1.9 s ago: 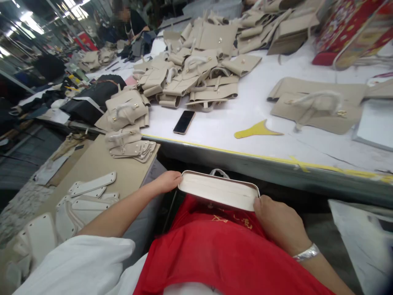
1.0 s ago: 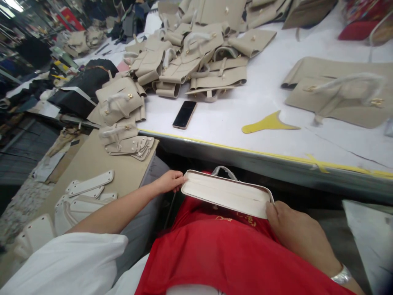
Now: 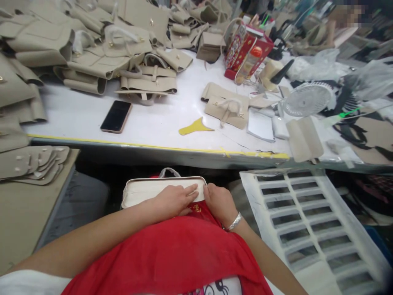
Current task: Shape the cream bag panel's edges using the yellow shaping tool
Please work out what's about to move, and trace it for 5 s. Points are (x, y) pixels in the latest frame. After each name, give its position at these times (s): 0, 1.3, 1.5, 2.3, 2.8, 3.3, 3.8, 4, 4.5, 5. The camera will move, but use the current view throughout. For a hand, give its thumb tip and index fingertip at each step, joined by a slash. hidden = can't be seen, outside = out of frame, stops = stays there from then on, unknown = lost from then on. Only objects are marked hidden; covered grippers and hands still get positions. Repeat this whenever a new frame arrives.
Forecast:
cream handbag: (165, 190) (162, 191) (163, 191) (166, 190) (165, 192) (166, 191) (168, 196) stops
left hand: (189, 211)/(196, 194) (190, 213)/(196, 195) (191, 215)/(197, 195) (184, 214)/(194, 191) (126, 191)/(119, 195) (131, 191)/(120, 195) (178, 184)/(186, 181) (175, 183)/(182, 181) (175, 181)/(183, 180) (174, 184)/(184, 183)
right hand: (205, 187)/(208, 193) (203, 186)/(206, 196) (205, 186)/(207, 194) (196, 187)/(204, 191) (194, 188)/(206, 197) (198, 187)/(208, 194) (198, 183)/(195, 180) (198, 183)/(196, 183) (194, 180)/(193, 181) (189, 180)/(194, 181)

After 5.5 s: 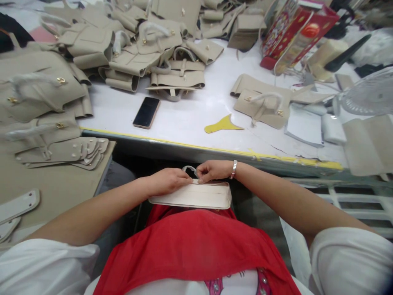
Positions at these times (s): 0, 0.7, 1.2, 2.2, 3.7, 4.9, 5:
left hand: (185, 186)/(194, 186) (154, 184)/(165, 182) (181, 205)/(186, 194) (194, 209)/(194, 208) (200, 210)/(196, 210) (215, 207)/(208, 208) (214, 206)/(208, 207)
right hand: (199, 184)/(204, 180) (164, 181)/(170, 177) (212, 196)/(214, 193) (215, 212)/(214, 213) (222, 215)/(217, 212) (220, 216)/(220, 221) (214, 215)/(215, 226)

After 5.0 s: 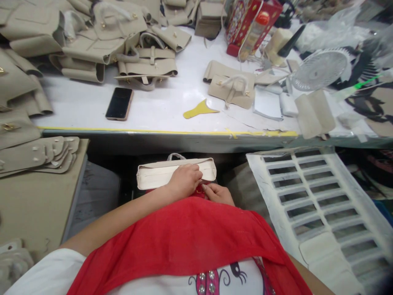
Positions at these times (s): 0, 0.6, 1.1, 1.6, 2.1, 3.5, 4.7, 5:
cream handbag: (176, 174) (176, 173) (176, 173) (176, 171) (176, 172) (176, 173) (190, 174) (190, 174)
yellow shaping tool: (200, 110) (200, 110) (200, 110) (200, 110) (200, 110) (200, 110) (216, 127) (224, 139)
left hand: (201, 179)/(196, 182) (196, 180)/(195, 181) (187, 178)/(186, 179) (177, 179)/(175, 179) (165, 180)/(163, 182) (169, 184)/(173, 168) (217, 140)/(211, 141) (226, 156)/(220, 159)
right hand: (202, 186)/(204, 197) (201, 178)/(197, 185) (197, 179)/(192, 185) (187, 179)/(181, 185) (174, 182)/(169, 189) unknown

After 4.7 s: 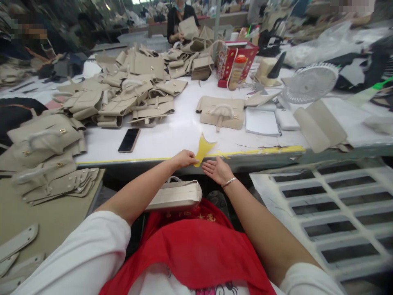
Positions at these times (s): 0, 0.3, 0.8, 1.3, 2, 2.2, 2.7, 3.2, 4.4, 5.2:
cream handbag: (173, 195) (173, 195) (168, 197) (163, 197) (163, 200) (164, 200) (165, 201) (165, 199) (165, 196) (170, 202)
yellow shaping tool: (203, 150) (210, 160) (203, 185) (204, 189) (204, 191) (204, 191) (199, 189) (186, 183) (210, 179) (216, 186)
left hand: (200, 162)/(195, 164) (200, 178)/(199, 181) (192, 175)/(192, 172) (194, 173)/(196, 178) (190, 177)/(189, 186) (188, 179)/(188, 188) (180, 185)/(185, 187) (172, 185)/(176, 185) (188, 188)/(188, 176) (201, 186)/(200, 186)
right hand: (216, 156)/(207, 161) (215, 150)/(205, 160) (198, 177)/(206, 182) (196, 177)/(204, 182) (194, 179)/(201, 182) (192, 179)/(200, 182) (183, 180)/(191, 182) (170, 176)/(180, 176) (196, 172)/(207, 173) (200, 180)/(211, 181)

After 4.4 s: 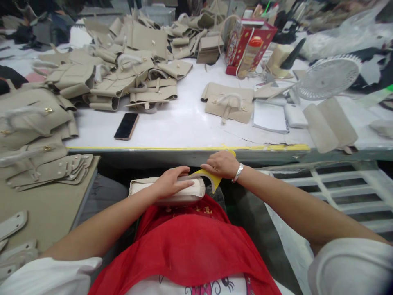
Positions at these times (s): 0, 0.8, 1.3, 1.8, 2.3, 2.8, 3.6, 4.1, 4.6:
yellow shaping tool: (214, 174) (220, 180) (230, 181) (219, 174) (225, 210) (223, 208) (202, 187) (206, 190) (218, 209)
left hand: (193, 183)/(191, 170) (206, 182)/(203, 181) (198, 182)/(202, 179) (195, 177)/(199, 177) (201, 200)/(198, 175) (197, 193)/(202, 173) (196, 197)/(200, 175) (197, 193)/(202, 174) (196, 193)/(203, 177)
right hand: (202, 166)/(212, 168) (205, 175)/(215, 176) (220, 164)/(228, 178) (214, 162)/(211, 177) (222, 205)/(218, 208) (223, 210)/(215, 204) (201, 177)/(195, 175) (203, 178)/(197, 178) (214, 209)/(216, 207)

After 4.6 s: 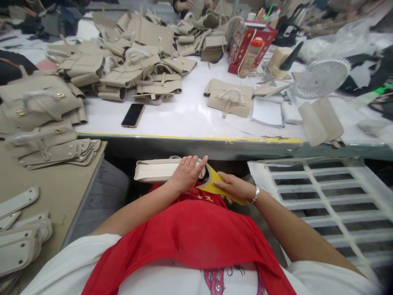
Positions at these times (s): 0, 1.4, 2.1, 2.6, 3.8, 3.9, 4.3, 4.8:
yellow shaping tool: (218, 185) (203, 180) (222, 159) (213, 148) (144, 155) (143, 156) (145, 155) (147, 156)
left hand: (198, 174)/(206, 158) (204, 169)/(202, 153) (189, 183)/(189, 159) (192, 180)/(192, 159) (118, 160)/(142, 158) (120, 160)/(142, 159) unknown
right hand: (215, 184)/(216, 185) (198, 175)/(200, 179) (213, 157)/(214, 160) (203, 146)/(203, 151) (128, 153)/(143, 153) (126, 155)/(140, 154) (127, 158)/(140, 157) (130, 157)/(143, 157)

